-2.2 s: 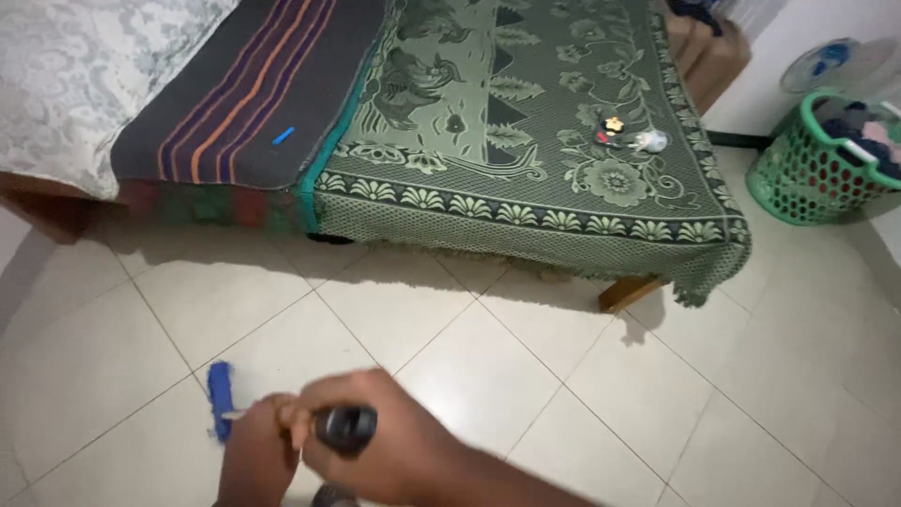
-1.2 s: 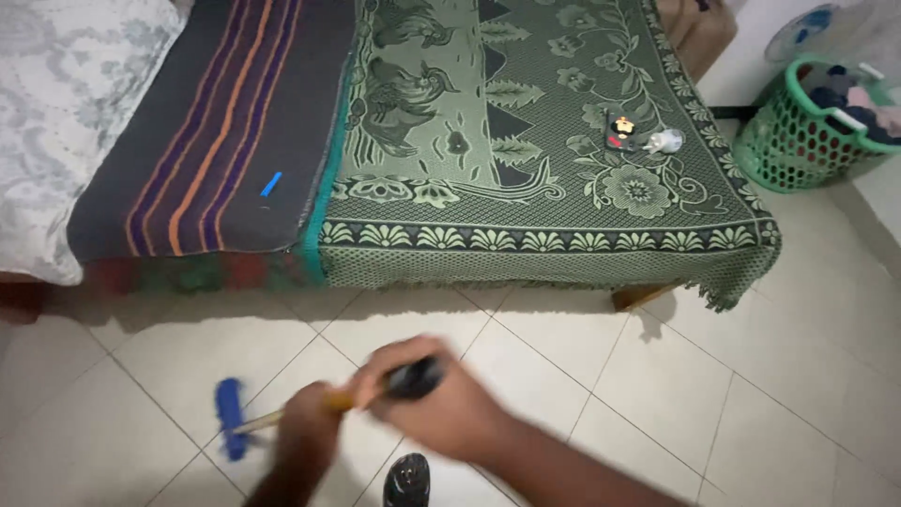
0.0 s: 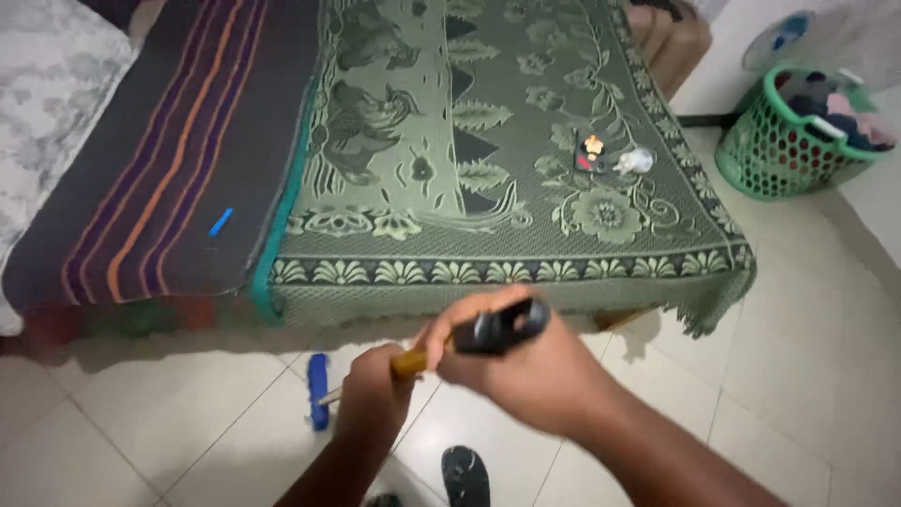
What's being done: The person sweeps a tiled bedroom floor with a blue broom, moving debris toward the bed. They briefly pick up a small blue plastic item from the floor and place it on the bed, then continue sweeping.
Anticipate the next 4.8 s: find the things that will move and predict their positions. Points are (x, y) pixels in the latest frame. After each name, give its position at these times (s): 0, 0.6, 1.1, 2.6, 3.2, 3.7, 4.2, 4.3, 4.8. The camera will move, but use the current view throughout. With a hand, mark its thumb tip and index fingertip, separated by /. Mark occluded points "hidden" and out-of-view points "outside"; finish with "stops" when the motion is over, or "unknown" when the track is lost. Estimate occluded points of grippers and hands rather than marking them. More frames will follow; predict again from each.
blue broom with wooden handle: (401, 365) (448, 322) (448, 292) (546, 275) (505, 363) (413, 370) (467, 406) (471, 410) (367, 496)
left hand: (412, 360)/(404, 369) (451, 331)/(435, 335) (437, 304)/(424, 304) (511, 291)/(511, 301) (485, 370)/(483, 368) (404, 370)/(404, 354) (465, 403)/(452, 403) (477, 406)/(466, 397) (371, 462)/(360, 470)
right hand: (440, 368)/(438, 367) (505, 320)/(504, 314) (500, 281)/(508, 275) (571, 280)/(569, 283) (586, 368)/(579, 357) (461, 395)/(464, 387) (533, 424)/(529, 419) (539, 418)/(530, 412) outside

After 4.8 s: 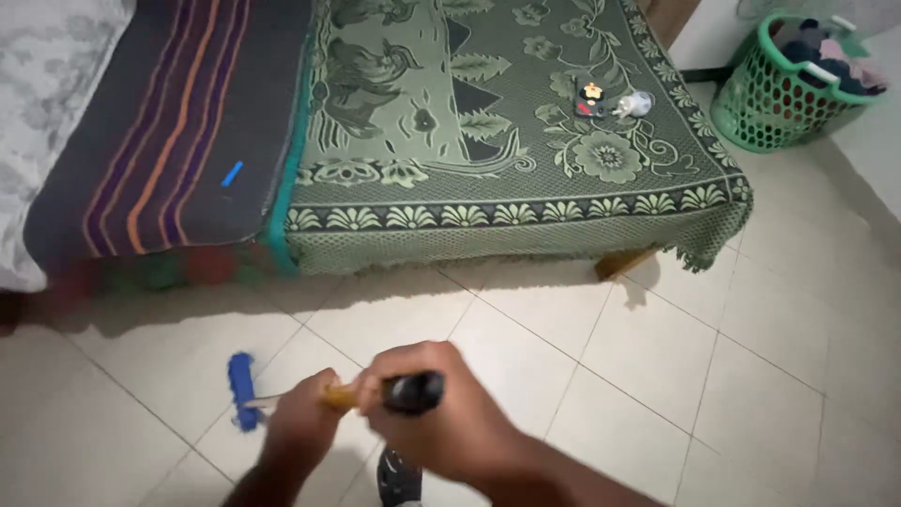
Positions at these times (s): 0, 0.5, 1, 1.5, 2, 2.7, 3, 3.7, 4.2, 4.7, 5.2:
blue broom with wooden handle: (335, 397) (581, 350) (521, 458) (622, 437) outside outside outside outside outside outside outside
left hand: (345, 390)/(334, 398) (565, 358)/(553, 348) (484, 445)/(475, 430) (582, 416)/(571, 393) (491, 496)/(474, 479) outside outside outside outside outside outside
right hand: (368, 412)/(364, 416) (660, 346)/(665, 342) (624, 485)/(625, 491) (743, 466)/(743, 461) outside outside outside outside outside outside outside

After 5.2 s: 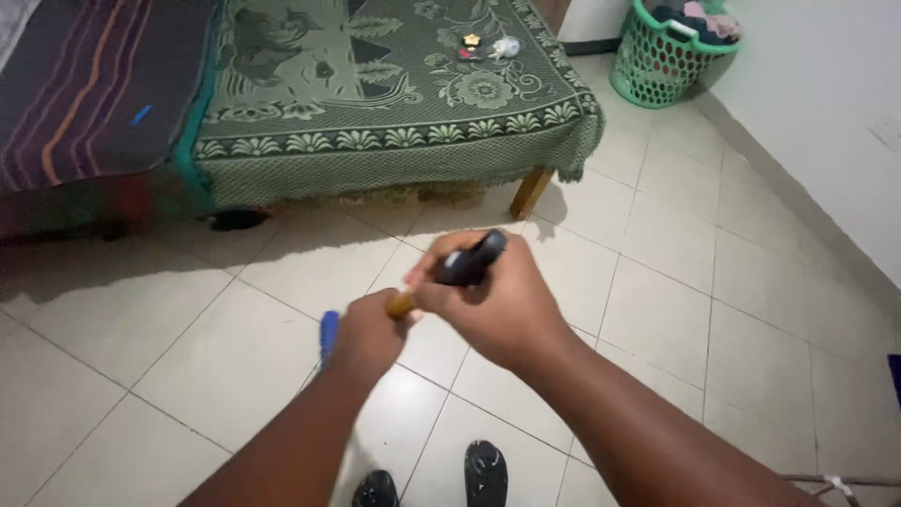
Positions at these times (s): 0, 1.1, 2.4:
blue broom with wooden handle: (400, 303) (492, 241) (413, 84)
left hand: (416, 314)/(405, 308) (488, 266)/(468, 267) (391, 76)/(379, 81)
right hand: (413, 290)/(416, 285) (521, 185)/(534, 191) outside/(370, 2)

